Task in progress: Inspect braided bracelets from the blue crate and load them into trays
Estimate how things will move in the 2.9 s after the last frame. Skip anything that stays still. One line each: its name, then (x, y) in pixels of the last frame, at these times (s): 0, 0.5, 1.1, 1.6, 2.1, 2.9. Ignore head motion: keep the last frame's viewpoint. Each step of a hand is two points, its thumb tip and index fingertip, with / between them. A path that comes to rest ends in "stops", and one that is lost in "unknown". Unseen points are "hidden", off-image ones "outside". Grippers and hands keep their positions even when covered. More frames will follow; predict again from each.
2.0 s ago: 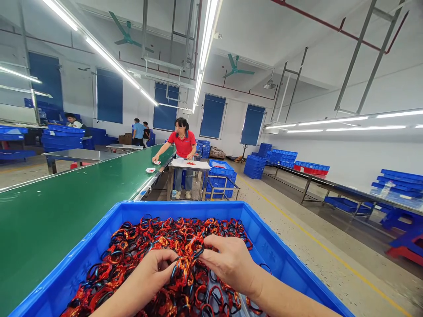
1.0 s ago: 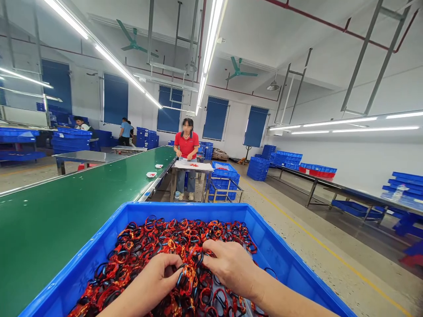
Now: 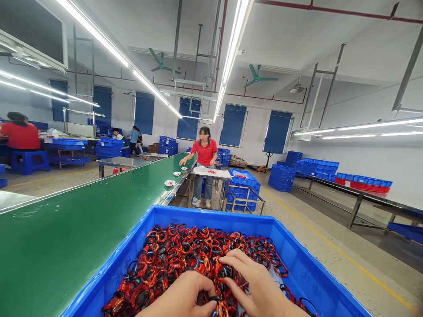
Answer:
right hand: (231, 281)/(219, 261) (233, 282)/(219, 266) (231, 285)/(219, 270) (229, 286)/(219, 272) (229, 289)/(216, 273) (230, 293)/(217, 275)

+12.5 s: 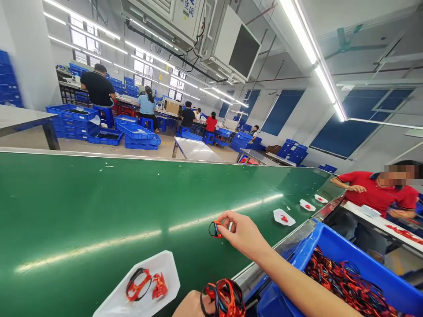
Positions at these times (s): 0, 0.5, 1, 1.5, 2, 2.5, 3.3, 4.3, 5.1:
bunch of red and black braided bracelets: hidden hidden (214, 278) (195, 252) (197, 251) (197, 250) (208, 251) (201, 250) (199, 250)
orange and black braided bracelet: (215, 229) (217, 229) (220, 240) hidden hidden hidden (160, 270) (160, 270) hidden
red and black braided bracelet: hidden hidden hidden hidden (221, 254) (235, 233) (176, 299) stops
right hand: (220, 227)/(218, 225) (220, 228)/(217, 225) (222, 236)/(221, 237) (215, 252)/(209, 234) (212, 278)/(205, 245) (220, 238)/(215, 226) (226, 273)/(221, 247) (227, 248)/(220, 244) (239, 237)/(222, 228)

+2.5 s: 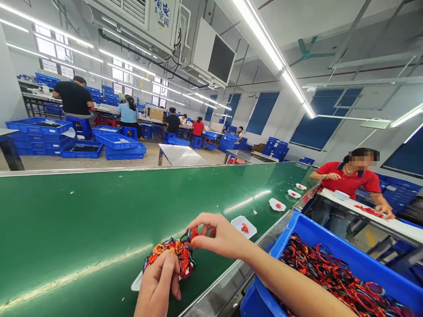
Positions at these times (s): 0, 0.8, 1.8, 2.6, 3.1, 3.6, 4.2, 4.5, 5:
bunch of red and black braided bracelets: (171, 258) (181, 256) (174, 257) (172, 257) (177, 254) (185, 252) (173, 256) stops
red and black braided bracelet: (192, 234) (121, 308) (121, 308) (121, 308) (121, 308) (121, 308) (121, 308) (121, 308) hidden
red and black braided bracelet: hidden (194, 256) (199, 255) (195, 256) (244, 210) (243, 216) (240, 229) stops
left hand: (174, 254)/(180, 276) (186, 255)/(187, 244) (194, 261)/(194, 262) (187, 255)/(190, 252) (183, 252)/(187, 243) (185, 253)/(184, 238) (187, 252)/(186, 242) (187, 254)/(188, 252) (188, 253)/(189, 252)
right hand: (191, 242)/(188, 231) (198, 275)/(195, 251) (199, 250)/(195, 248) (206, 238)/(193, 232) (243, 207)/(240, 207) (214, 236)/(208, 228) (198, 245)/(201, 250) (199, 244)/(200, 249) (207, 224)/(198, 251)

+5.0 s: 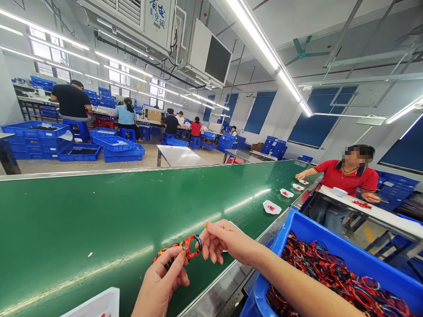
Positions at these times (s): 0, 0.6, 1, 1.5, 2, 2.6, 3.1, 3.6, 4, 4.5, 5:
bunch of red and black braided bracelets: (169, 255) (168, 256) (163, 254) (164, 253) (162, 256) (185, 252) (176, 252) (169, 258) (171, 256) (164, 259) (167, 260)
red and black braided bracelet: (192, 247) (190, 250) (191, 251) (192, 255) (215, 212) (244, 224) stops
left hand: (185, 252)/(187, 251) (186, 253)/(188, 252) (183, 252)/(184, 248) (186, 253)/(185, 247) (176, 249)/(179, 241) (182, 252)/(184, 237) (181, 249)/(181, 237) (180, 251)/(180, 245) (177, 250)/(179, 243) (183, 250)/(177, 244) (183, 252)/(178, 246)
right hand: (204, 222)/(196, 249) (204, 226)/(194, 253) (202, 229)/(196, 259) (201, 266)/(195, 262) (220, 214)/(218, 217) (233, 214)/(232, 217) (194, 254)/(188, 259) (194, 247)/(195, 260) (194, 251)/(198, 267) (194, 236)/(197, 251) (195, 238)/(200, 257)

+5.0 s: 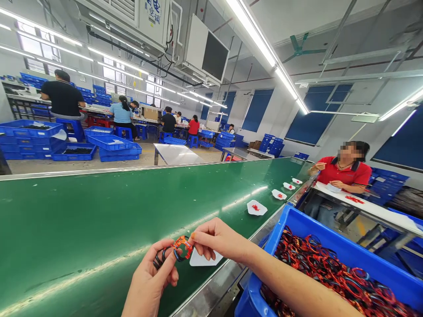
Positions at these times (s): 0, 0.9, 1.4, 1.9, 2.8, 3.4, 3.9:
bunch of red and black braided bracelets: (163, 257) (163, 255) (165, 247) (173, 250) (163, 253) (168, 256) (168, 257)
orange and black braided bracelet: (183, 248) (192, 241) (241, 217) (237, 220) stops
red and black braided bracelet: hidden hidden hidden hidden (179, 249) (182, 255) (232, 203)
left hand: (179, 249)/(173, 243) (180, 248)/(172, 239) (169, 246)/(168, 236) (172, 249)/(177, 234) (171, 245)/(173, 238) (175, 247)/(175, 241) (172, 244)/(174, 234)
right hand: (191, 235)/(196, 254) (195, 242)/(191, 244) (239, 215)/(244, 219) (190, 266)/(178, 238) (188, 242)/(181, 252) (186, 255)/(184, 257) (234, 203)/(235, 207)

